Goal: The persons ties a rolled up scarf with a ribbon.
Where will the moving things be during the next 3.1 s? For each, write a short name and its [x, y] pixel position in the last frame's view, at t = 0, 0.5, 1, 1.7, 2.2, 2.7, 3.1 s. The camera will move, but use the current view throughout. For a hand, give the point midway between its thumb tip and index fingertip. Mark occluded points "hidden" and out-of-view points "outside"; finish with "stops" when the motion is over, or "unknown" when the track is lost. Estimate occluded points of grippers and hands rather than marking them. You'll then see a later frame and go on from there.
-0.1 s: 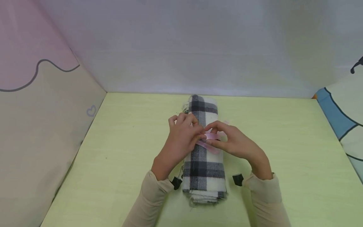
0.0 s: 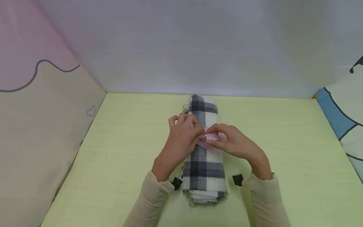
left hand: [204, 137] [204, 140] [197, 136] [157, 120] [159, 122] [201, 137] [203, 135]
right hand: [205, 139] [206, 143] [212, 144] [212, 144] [213, 143] [211, 144] [210, 140]

